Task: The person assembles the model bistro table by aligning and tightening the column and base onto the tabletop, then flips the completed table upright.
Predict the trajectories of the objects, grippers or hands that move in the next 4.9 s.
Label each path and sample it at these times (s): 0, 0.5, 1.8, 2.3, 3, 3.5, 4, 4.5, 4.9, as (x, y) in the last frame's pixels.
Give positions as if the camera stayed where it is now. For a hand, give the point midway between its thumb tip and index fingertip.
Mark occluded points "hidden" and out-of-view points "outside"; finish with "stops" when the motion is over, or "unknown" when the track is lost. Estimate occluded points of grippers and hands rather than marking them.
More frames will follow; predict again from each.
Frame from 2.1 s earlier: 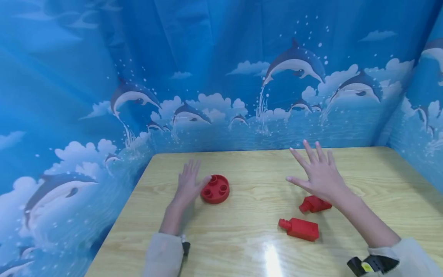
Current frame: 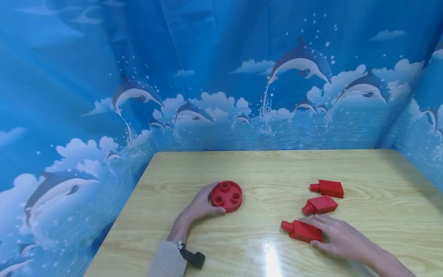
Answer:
red block leg with threaded tip: (302, 231) (293, 217) (250, 194) (245, 191) (241, 187) (241, 191) (237, 194) (234, 193) (234, 189)
right hand: (304, 233) (295, 218) (250, 192) (242, 184) (243, 184) (238, 183) (237, 189) (231, 189) (226, 183)

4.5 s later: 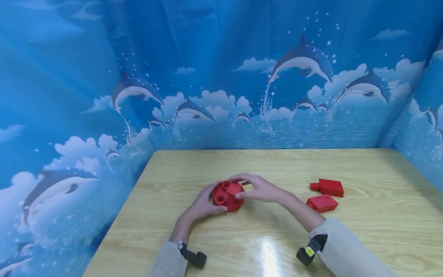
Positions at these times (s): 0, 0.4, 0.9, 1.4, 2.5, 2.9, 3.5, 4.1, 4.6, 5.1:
red round tabletop with three sockets: (229, 196) (229, 196) (229, 196) (229, 196) (229, 196) (231, 196) (235, 194) (238, 192) stops
right hand: (232, 188) (226, 181) (237, 179) (242, 185) (240, 189) (242, 190) (250, 186) (292, 184) (320, 189) (322, 201)

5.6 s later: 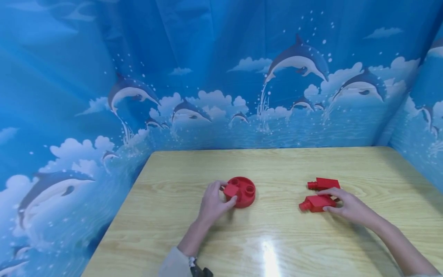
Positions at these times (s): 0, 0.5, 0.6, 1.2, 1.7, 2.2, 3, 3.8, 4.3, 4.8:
red block leg with threaded tip: (318, 203) (318, 203) (318, 203) (317, 199) (304, 188) (283, 180) (259, 187) (249, 191) (249, 192) (245, 190)
left hand: (231, 192) (226, 183) stops
right hand: (321, 202) (322, 203) (322, 203) (321, 197) (307, 186) (286, 178) (261, 187) (248, 193) (246, 194) (240, 189)

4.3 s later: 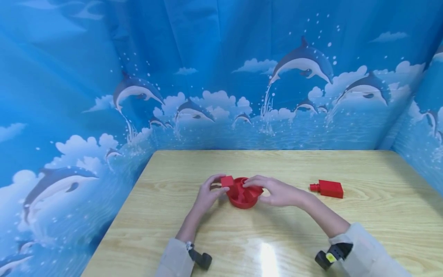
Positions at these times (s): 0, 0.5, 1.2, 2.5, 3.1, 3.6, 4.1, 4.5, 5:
right hand: (249, 194) (243, 190) (248, 191) (247, 190) (240, 182) (257, 180) (254, 190) (249, 193) (248, 193)

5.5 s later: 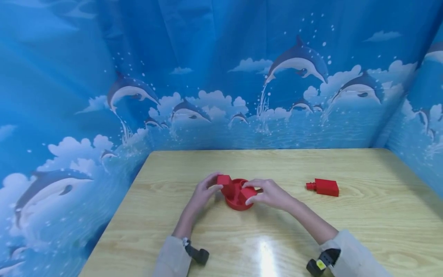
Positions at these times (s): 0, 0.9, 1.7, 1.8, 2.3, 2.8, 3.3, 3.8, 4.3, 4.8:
red block leg with threaded tip: (226, 185) (226, 185) (225, 182) (225, 182) (230, 178) (231, 177) (234, 176) (237, 174) stops
red block leg with threaded tip: (247, 195) (247, 196) (247, 195) (247, 195) (240, 198) (236, 199) (234, 198) (226, 190) stops
red block leg with threaded tip: (324, 187) (324, 187) (324, 187) (324, 187) (324, 186) (324, 186) (324, 186) (324, 187) (317, 184) (295, 180)
left hand: (222, 178) (223, 177) (248, 193) (248, 193) (241, 196) (241, 197) (239, 197) (226, 186) stops
right hand: (244, 194) (244, 194) (320, 178) (323, 180) (326, 184) (326, 185) (328, 186) (328, 187) (322, 183) (298, 178)

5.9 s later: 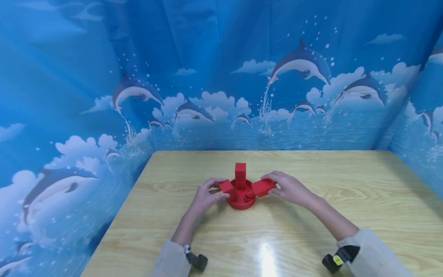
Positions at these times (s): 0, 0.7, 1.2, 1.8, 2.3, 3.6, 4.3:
red block leg with threaded tip: (262, 188) (253, 188) (253, 190) (247, 191) (246, 189) (252, 190) (253, 190)
right hand: (266, 187) (254, 187) (247, 188) (242, 188) (240, 184) (253, 187) (251, 188)

